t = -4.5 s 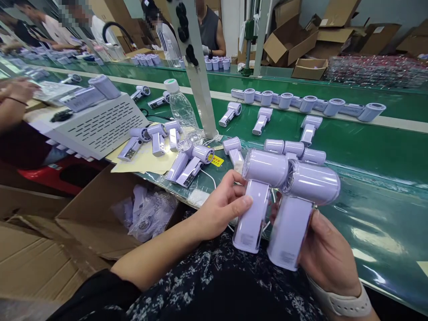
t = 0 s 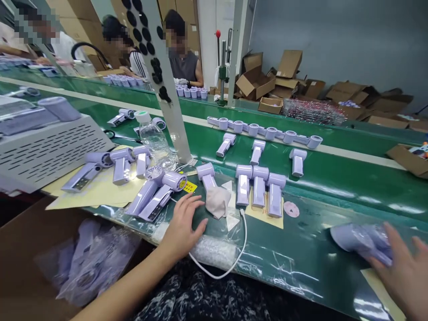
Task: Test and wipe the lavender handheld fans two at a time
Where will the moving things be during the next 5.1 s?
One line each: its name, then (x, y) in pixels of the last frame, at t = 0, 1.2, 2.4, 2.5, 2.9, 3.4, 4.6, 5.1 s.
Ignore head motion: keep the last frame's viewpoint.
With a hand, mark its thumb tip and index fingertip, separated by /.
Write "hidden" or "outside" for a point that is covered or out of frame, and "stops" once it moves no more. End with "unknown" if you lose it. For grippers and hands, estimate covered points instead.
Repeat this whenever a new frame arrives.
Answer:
lavender handheld fan: (354, 239) (354, 248) stops
lavender handheld fan: (257, 150) (207, 194) (163, 207) (165, 209) (156, 209) (158, 218) (228, 257) (205, 222)
lavender handheld fan: (298, 160) (234, 177) (200, 184) (202, 187) (199, 188) (202, 189) (285, 218) (268, 208)
white charging cable: (227, 272) (227, 272) (200, 308) (197, 311) outside outside hidden (212, 288)
left hand: (203, 213)/(204, 203) (192, 193)/(225, 190) (136, 200)/(184, 204) (137, 200)/(185, 205) (128, 203)/(180, 206) (122, 212)/(182, 214) (202, 267)/(216, 225) (216, 255)/(218, 223)
right hand: (362, 241)/(377, 221) (222, 237)/(226, 200) (199, 257)/(201, 262) (193, 257)/(201, 275) (193, 246)/(198, 265) (191, 260)/(201, 278) (242, 250)/(239, 230) (254, 238)/(250, 224)

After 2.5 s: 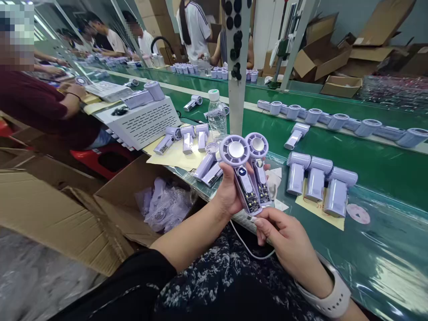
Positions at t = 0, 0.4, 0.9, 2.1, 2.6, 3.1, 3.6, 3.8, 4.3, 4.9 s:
lavender handheld fan: (241, 171) (235, 170) (238, 176) (303, 224) (276, 190) (275, 186) (265, 180) (268, 189) (271, 190) (271, 196)
lavender handheld fan: (259, 164) (256, 165) (259, 165) (350, 216) (327, 201) (309, 203) (313, 209) (315, 214) (312, 210) (311, 214)
white charging cable: (257, 258) (251, 260) (259, 263) hidden (282, 244) stops
left hand: (225, 158)/(249, 174) (219, 159)/(247, 174) (217, 164)/(250, 180) (275, 224)/(279, 198) (285, 220)/(281, 196) (283, 211)/(277, 192) (274, 195)/(270, 183) (277, 203)/(273, 192) (283, 206)/(274, 195) (275, 192)/(272, 192)
right hand: (253, 218)/(257, 235) (258, 209)/(256, 226) (254, 219)/(259, 236) (305, 227)/(298, 211) (324, 219)/(315, 207) (306, 215)/(297, 205) (309, 215)/(300, 209) (310, 218)/(302, 211) (314, 216)/(302, 208) (329, 209)/(301, 210)

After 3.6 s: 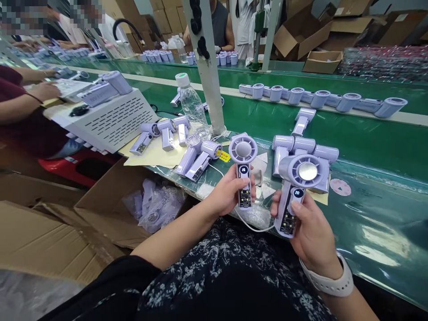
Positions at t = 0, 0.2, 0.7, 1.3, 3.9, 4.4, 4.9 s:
lavender handheld fan: (243, 168) (247, 177) (248, 179) (250, 184) (242, 167) hidden hidden
lavender handheld fan: (297, 190) (300, 194) (297, 192) (296, 195) hidden hidden (354, 219)
left hand: (253, 182)/(251, 171) (256, 190)/(254, 179) (261, 192)/(255, 182) (253, 179)/(254, 179) (256, 157)/(242, 123) unknown
right hand: (289, 197)/(282, 192) (290, 200)/(283, 194) (293, 198)/(283, 191) (308, 189)/(283, 193) unknown

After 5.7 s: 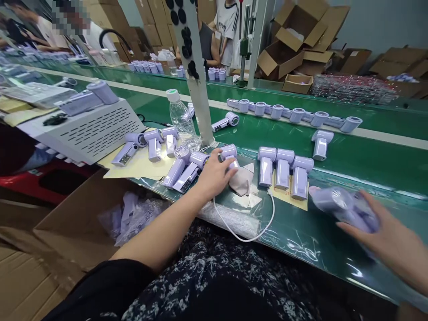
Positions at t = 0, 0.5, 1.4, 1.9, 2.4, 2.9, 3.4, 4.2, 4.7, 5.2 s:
lavender handheld fan: (334, 202) outside hidden hidden hidden hidden hidden hidden hidden hidden
lavender handheld fan: (358, 217) outside hidden hidden hidden hidden hidden hidden hidden hidden
lavender handheld fan: (230, 156) (228, 151) (219, 158) (217, 167) (214, 167) (204, 177) (182, 168) (188, 219) (185, 210) (205, 196)
lavender handheld fan: (321, 144) (321, 144) (235, 162) (236, 165) (235, 159) (232, 163) (203, 160) (211, 232) (215, 211) (253, 188)
white charging cable: (249, 240) (249, 240) (245, 241) (234, 258) (224, 260) (229, 259) (253, 241) (249, 239) stops
whitish wiping cloth: (241, 180) (241, 180) (241, 180) (241, 180) (241, 180) (241, 180) (241, 180) (229, 187) (251, 170) (250, 176)
left hand: (241, 174)/(239, 164) (230, 162)/(233, 157) (210, 149)/(231, 166) (194, 153)/(230, 171) (192, 157)/(229, 175) (181, 171)/(226, 186) (158, 163)/(204, 176) (168, 209)/(208, 232) (167, 190)/(204, 220) (204, 204)/(213, 188)

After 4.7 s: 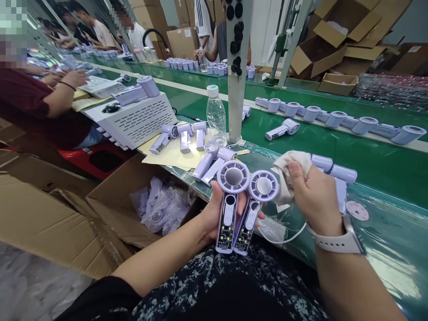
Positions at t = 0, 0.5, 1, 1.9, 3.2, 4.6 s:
lavender handheld fan: (229, 202) (249, 192) (258, 183) (266, 183) (263, 181) (264, 178)
lavender handheld fan: (255, 207) (288, 190) (307, 196) (313, 198) (312, 201) (303, 198)
whitish wiping cloth: (289, 171) (286, 179) (283, 185) stops
left hand: (211, 179)/(239, 214) (245, 199)/(249, 184) (268, 206)/(265, 185) (278, 202)/(271, 186) (278, 195)/(264, 183) (184, 149)/(180, 146)
right hand: (287, 161)/(286, 173) (269, 216)/(269, 196) (297, 215)/(288, 203) (305, 211)/(295, 202) (308, 209)/(298, 201) (298, 204)/(288, 205)

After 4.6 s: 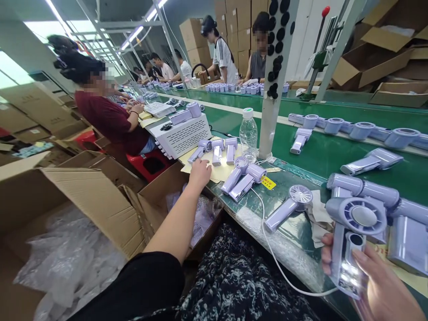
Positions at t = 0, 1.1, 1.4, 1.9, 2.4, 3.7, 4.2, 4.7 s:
lavender handheld fan: (354, 236) (345, 237) (345, 238) (341, 233) (343, 238) hidden hidden hidden
small translucent plastic bag: hidden hidden hidden hidden hidden (105, 269) (79, 201) (234, 180)
left hand: (216, 162)/(213, 158) (329, 225)/(317, 225) (325, 238)/(318, 237) (334, 249)/(336, 253) (332, 247)/(331, 251) (130, 242)/(123, 241) (77, 193)/(83, 198) (239, 185)/(240, 168)
right hand: (348, 243)/(332, 240) (346, 243)/(329, 241) (344, 244)/(327, 242) (351, 241)/(330, 225) (340, 243)/(328, 232) unknown

